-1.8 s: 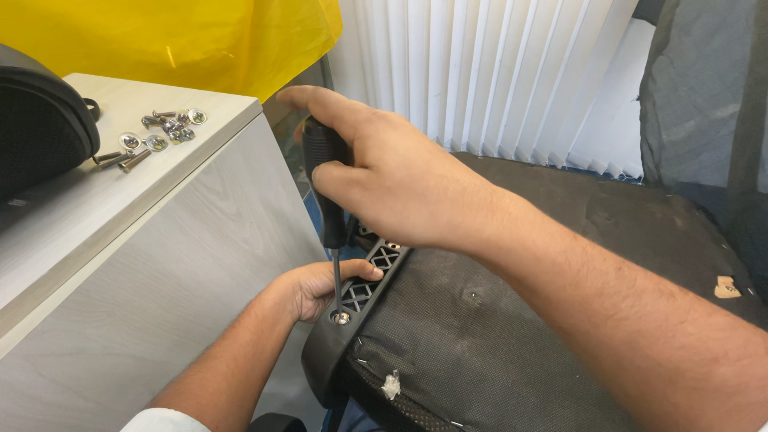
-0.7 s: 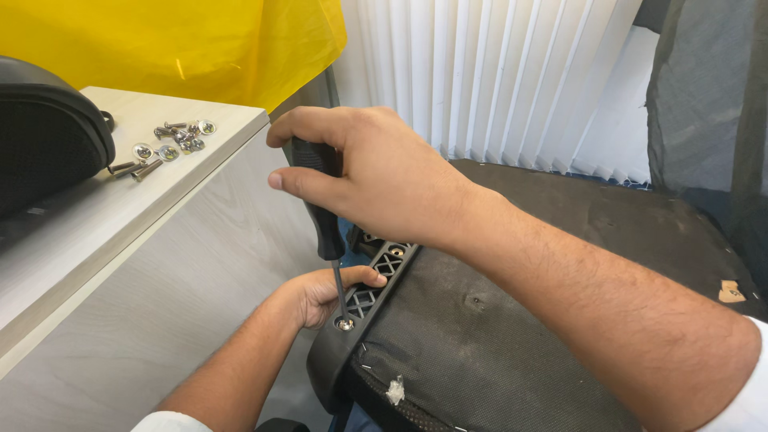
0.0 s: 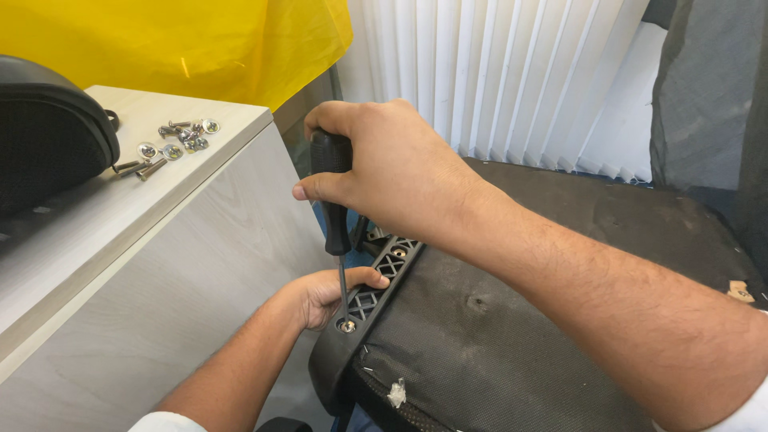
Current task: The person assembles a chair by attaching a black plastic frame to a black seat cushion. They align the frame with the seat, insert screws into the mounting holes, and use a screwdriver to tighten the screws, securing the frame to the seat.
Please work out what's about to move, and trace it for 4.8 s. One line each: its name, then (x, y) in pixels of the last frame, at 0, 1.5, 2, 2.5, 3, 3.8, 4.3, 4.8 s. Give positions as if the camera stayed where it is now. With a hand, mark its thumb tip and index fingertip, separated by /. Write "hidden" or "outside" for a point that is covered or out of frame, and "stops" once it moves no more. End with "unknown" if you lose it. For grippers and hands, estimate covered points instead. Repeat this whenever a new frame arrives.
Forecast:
black-handled screwdriver: (335, 226) (343, 228) (322, 230) (342, 232) (320, 173) (293, 171) (326, 234) (340, 255)
black plastic lattice frame: (370, 294) (371, 296) (369, 296) (371, 295) (402, 258) (404, 254) (390, 273) (375, 299)
right hand: (297, 189)/(312, 126) (316, 180)/(319, 133) (295, 185)/(264, 113) (301, 138)/(302, 158) (287, 151)/(285, 176) (254, 163)/(273, 206) (258, 148)/(248, 192) (296, 131)/(310, 174)

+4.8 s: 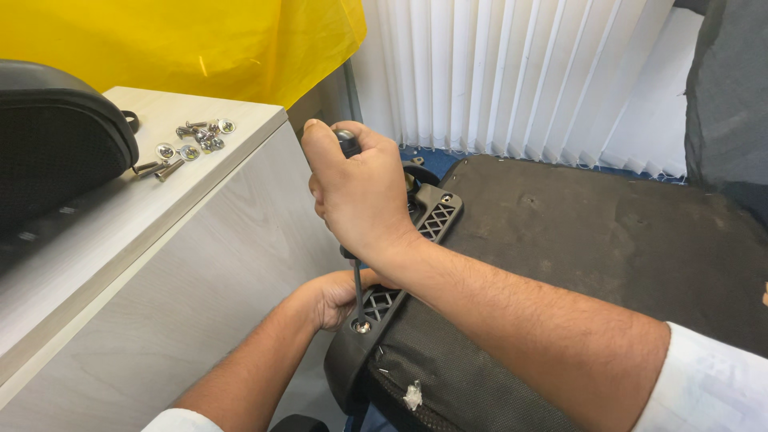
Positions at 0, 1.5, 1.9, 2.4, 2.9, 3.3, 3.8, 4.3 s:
black-handled screwdriver: (350, 250) (333, 221) (305, 223) (336, 231) (298, 233) (301, 214) (341, 221) (448, 190)
black plastic lattice frame: (386, 294) (391, 272) (418, 247) (400, 266) (420, 243) (416, 254) (379, 295) (398, 268)
left hand: (400, 278)/(403, 289) (391, 273)/(401, 294) (393, 278)/(403, 296) (398, 272)/(404, 298) (390, 284)/(397, 295) (390, 288)/(396, 297) (389, 271)/(398, 294) (376, 246)/(403, 283)
right hand: (306, 124)/(320, 168) (302, 129)/(298, 198) (286, 152)/(290, 211) (291, 135)/(264, 184) (269, 177)/(285, 230) (278, 160)/(289, 213) (328, 139)/(322, 196) (506, 116)/(494, 134)

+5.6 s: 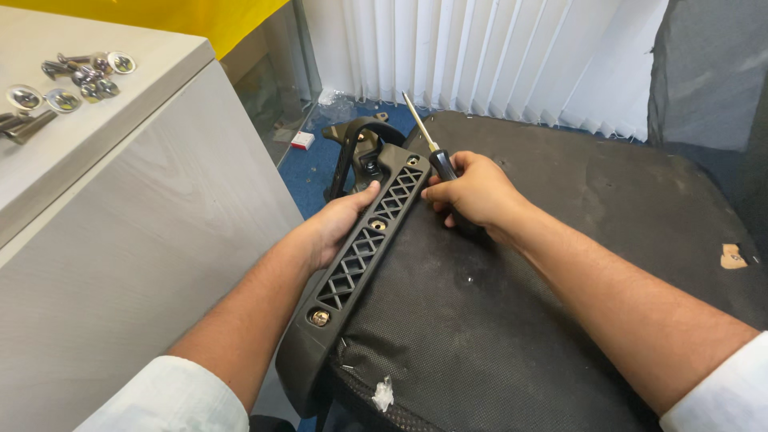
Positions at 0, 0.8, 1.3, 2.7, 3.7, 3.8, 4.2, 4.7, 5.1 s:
black-handled screwdriver: (442, 164) (427, 151) (434, 148) (449, 135) (445, 137) (445, 135) (441, 133) (452, 135) (443, 132)
black plastic lattice frame: (365, 246) (366, 242) (367, 243) (371, 231) (373, 231) (373, 229) (373, 231) (367, 244) (366, 244)
left hand: (373, 180)/(389, 208) (386, 178)/(403, 205) (385, 192)/(400, 219) (388, 194)/(396, 179) (395, 148)/(410, 141) (393, 148)/(409, 141) (388, 148)/(407, 137) (367, 177)/(370, 173) (358, 179)/(393, 213)
right hand: (423, 193)/(433, 181) (414, 196)/(426, 168) (425, 190)/(431, 164) (443, 161)/(431, 136) (443, 165)/(429, 142) (443, 164)/(429, 140) (440, 163)/(424, 139) (440, 122)/(440, 129) (448, 93)/(446, 105)

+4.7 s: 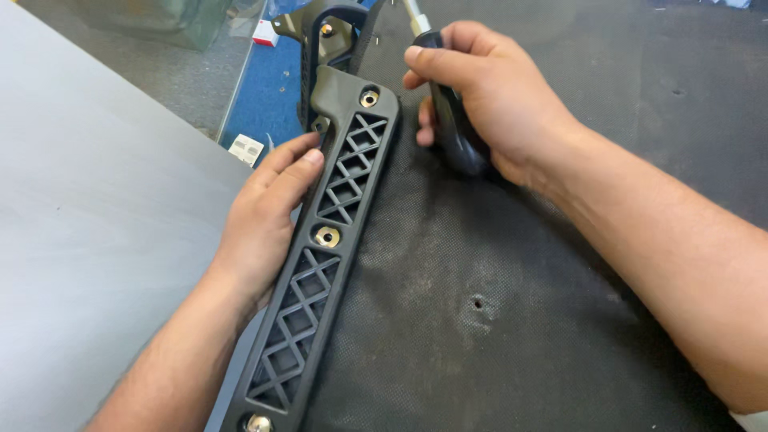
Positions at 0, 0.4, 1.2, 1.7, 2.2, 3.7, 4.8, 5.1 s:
black-handled screwdriver: (437, 72) (430, 54) (413, 64) (409, 69) (425, 95) (272, 287) (285, 272) (265, 237)
black plastic lattice frame: (322, 252) (318, 255) (313, 260) (313, 264) (313, 265) (308, 281) (312, 273) (309, 279)
silver screw: hidden hidden hidden hidden hidden hidden outside (306, 164)
left hand: (305, 157)/(318, 138) (293, 160)/(355, 202) (322, 145)/(363, 186) (337, 178)/(360, 199) (336, 182)/(363, 208) (257, 183)/(274, 208) (255, 169)/(264, 223) (254, 157)/(262, 188)
right hand: (415, 51)/(417, 61) outside/(432, 7) outside/(399, 8) (372, 87)/(378, 94) (387, 90)/(383, 100) (21, 228)/(129, 224) outside (318, 151)/(302, 140)

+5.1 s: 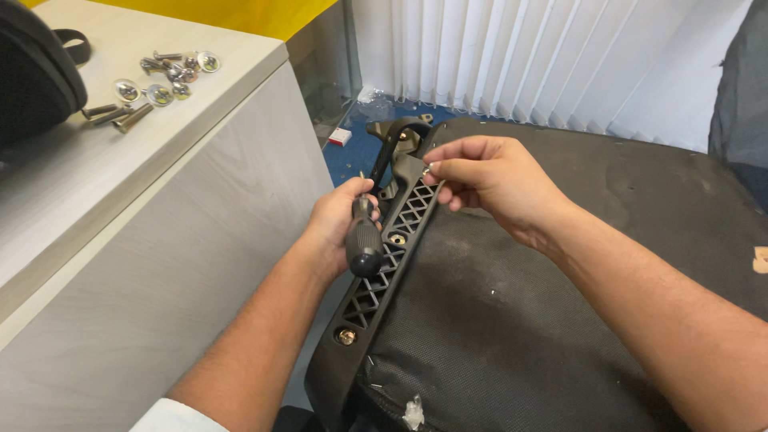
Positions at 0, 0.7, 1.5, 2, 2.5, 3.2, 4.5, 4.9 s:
black-handled screwdriver: (364, 230) (371, 214) (378, 215) (378, 207) (410, 162) (422, 166) (399, 181) (398, 181)
black plastic lattice frame: (386, 264) (393, 254) (394, 254) (397, 251) (394, 250) (398, 244) stops
silver screw: (427, 172) (446, 160) (449, 153) (450, 151) hidden hidden hidden hidden
left hand: (370, 179)/(372, 197) (422, 154)/(405, 195) (427, 156)/(416, 185) (431, 154)/(419, 186) (453, 197)/(425, 191) (459, 200)/(428, 192) (444, 190)/(432, 186) (442, 190)/(433, 186)
right hand: (438, 164)/(426, 161) (454, 157)/(451, 151) (456, 149)/(452, 147) (459, 142)/(458, 144) (461, 175)/(452, 157) (453, 177)/(447, 152) (456, 181)/(450, 155) (454, 184)/(451, 155)

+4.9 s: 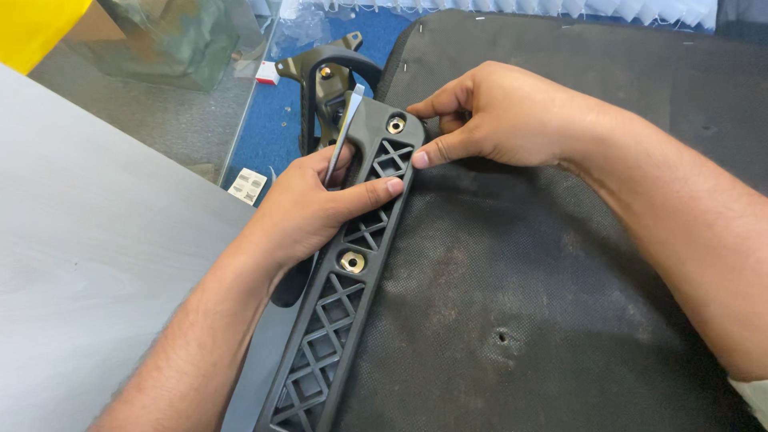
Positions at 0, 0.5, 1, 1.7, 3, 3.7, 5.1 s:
black-handled screwdriver: (329, 178) (331, 178) (334, 181) (331, 195) (314, 241) (315, 246) outside
black plastic lattice frame: (348, 271) (353, 260) (355, 261) (349, 279) (352, 278) (352, 282) (348, 304)
silver screw: hidden hidden hidden hidden (408, 135) (401, 142) (396, 155)
left hand: (397, 187)/(388, 171) (399, 189)/(390, 170) (400, 192)/(393, 171) (397, 202)/(396, 183) (379, 162)/(372, 210) (384, 165)/(372, 215) (376, 124)/(383, 173)
right hand: (417, 167)/(410, 114) (424, 157)/(413, 106) (428, 159)/(419, 109) (419, 176)/(413, 126) (404, 117)/(405, 120) (398, 137)/(413, 128) outside

